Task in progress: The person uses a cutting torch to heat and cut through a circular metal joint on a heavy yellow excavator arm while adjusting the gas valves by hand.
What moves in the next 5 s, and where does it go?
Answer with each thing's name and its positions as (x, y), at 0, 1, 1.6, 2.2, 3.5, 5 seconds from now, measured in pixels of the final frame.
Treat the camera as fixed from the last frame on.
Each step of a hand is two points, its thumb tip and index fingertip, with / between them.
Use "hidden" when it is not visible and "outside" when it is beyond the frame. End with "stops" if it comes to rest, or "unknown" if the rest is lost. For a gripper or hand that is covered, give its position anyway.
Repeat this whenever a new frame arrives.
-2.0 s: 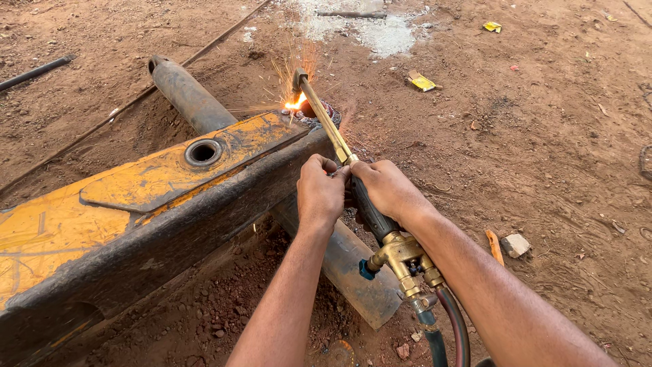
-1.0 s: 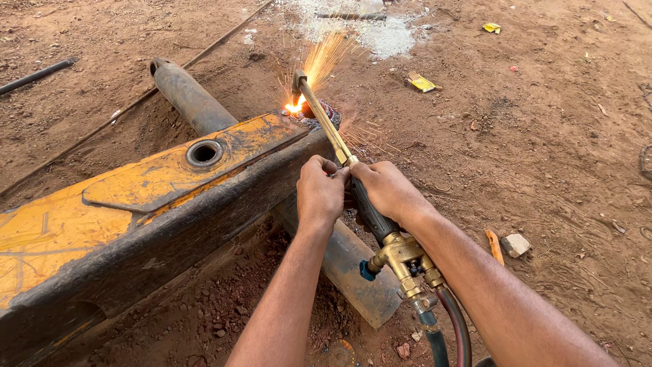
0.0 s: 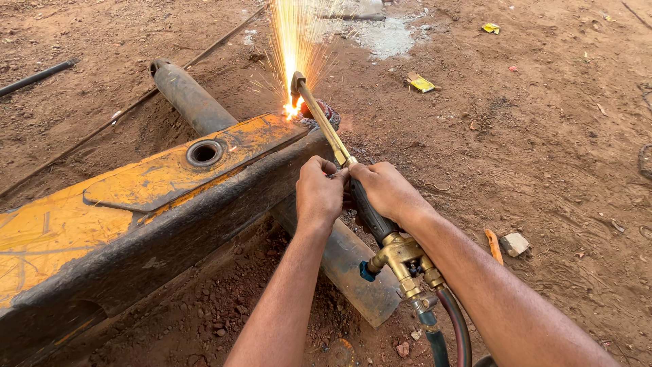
brass cutting torch with black grip and hoses: (361, 193) (362, 194) (362, 195) (359, 195) (356, 193) (380, 201)
left hand: (347, 169)/(337, 175) (347, 169)/(338, 176) (347, 171)/(339, 176) (346, 171)/(335, 177) (344, 169)/(333, 177) (430, 199)/(421, 190)
right hand: (353, 165)/(349, 192) (354, 165)/(350, 194) (355, 168)/(349, 195) (351, 165)/(348, 194) (350, 165)/(343, 192) (380, 214)/(379, 213)

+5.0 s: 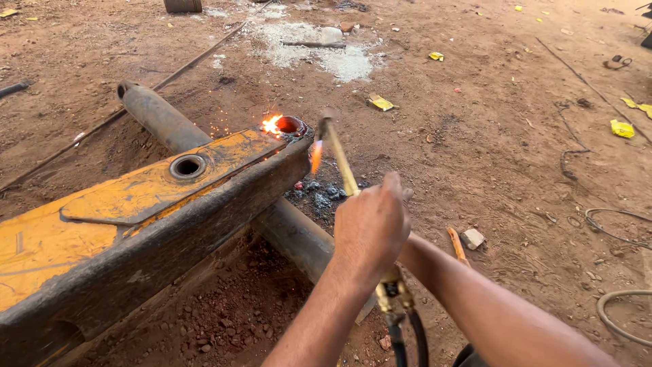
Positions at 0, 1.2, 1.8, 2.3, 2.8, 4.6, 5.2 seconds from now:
brass cutting torch with black grip and hoses: (359, 204) (413, 202) (400, 244) (429, 270) (392, 277) hidden (431, 203)
left hand: (402, 196)/(394, 189) (367, 237)/(353, 258) outside outside outside (406, 328)/(404, 311) unknown
right hand: (359, 219)/(357, 218) (394, 207)/(375, 190) (381, 257)/(378, 238) (404, 268)/(381, 252) (382, 299)/(365, 284) (325, 296)/(296, 293) (430, 223)/(402, 218)

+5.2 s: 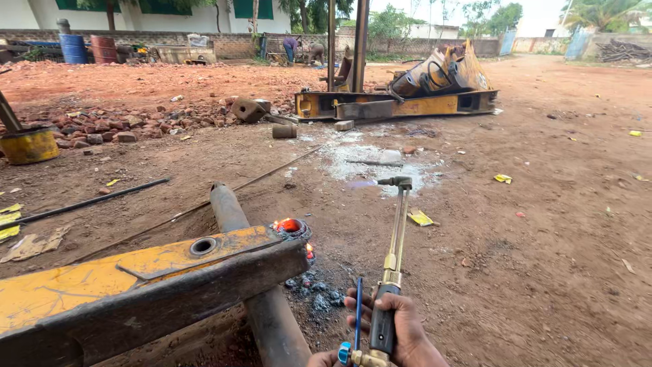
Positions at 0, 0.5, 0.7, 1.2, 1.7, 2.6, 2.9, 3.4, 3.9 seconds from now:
brass cutting torch with black grip and hoses: (389, 288) (417, 292) (420, 297) (421, 302) stops
right hand: (380, 303)/(365, 295) (405, 307)/(400, 298) (409, 311)/(404, 302) (410, 314)/(409, 304) (408, 315)/(406, 306) stops

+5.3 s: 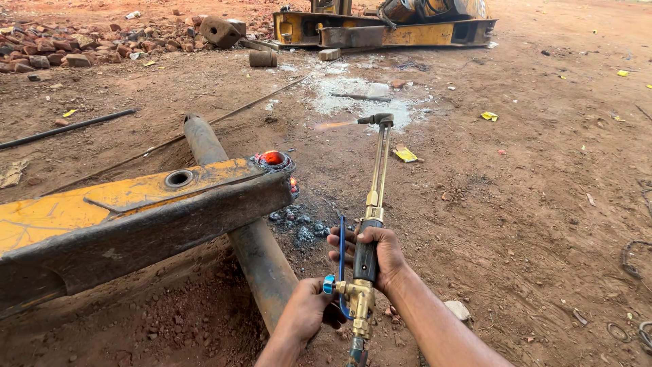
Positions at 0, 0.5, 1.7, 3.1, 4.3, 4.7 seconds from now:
brass cutting torch with black grip and hoses: (372, 224) (372, 225) hidden (308, 256) (302, 226) (312, 214)
left hand: (337, 288)/(345, 298) (336, 290)/(344, 296) (378, 232)/(378, 233) (315, 288)/(310, 272) (287, 245)/(274, 240) (276, 280)/(286, 276)
right hand: (362, 238)/(343, 231) (362, 237)/(357, 230) (333, 209)/(331, 200) (311, 252)/(302, 256) (290, 231)/(283, 232) (305, 227)/(285, 219)

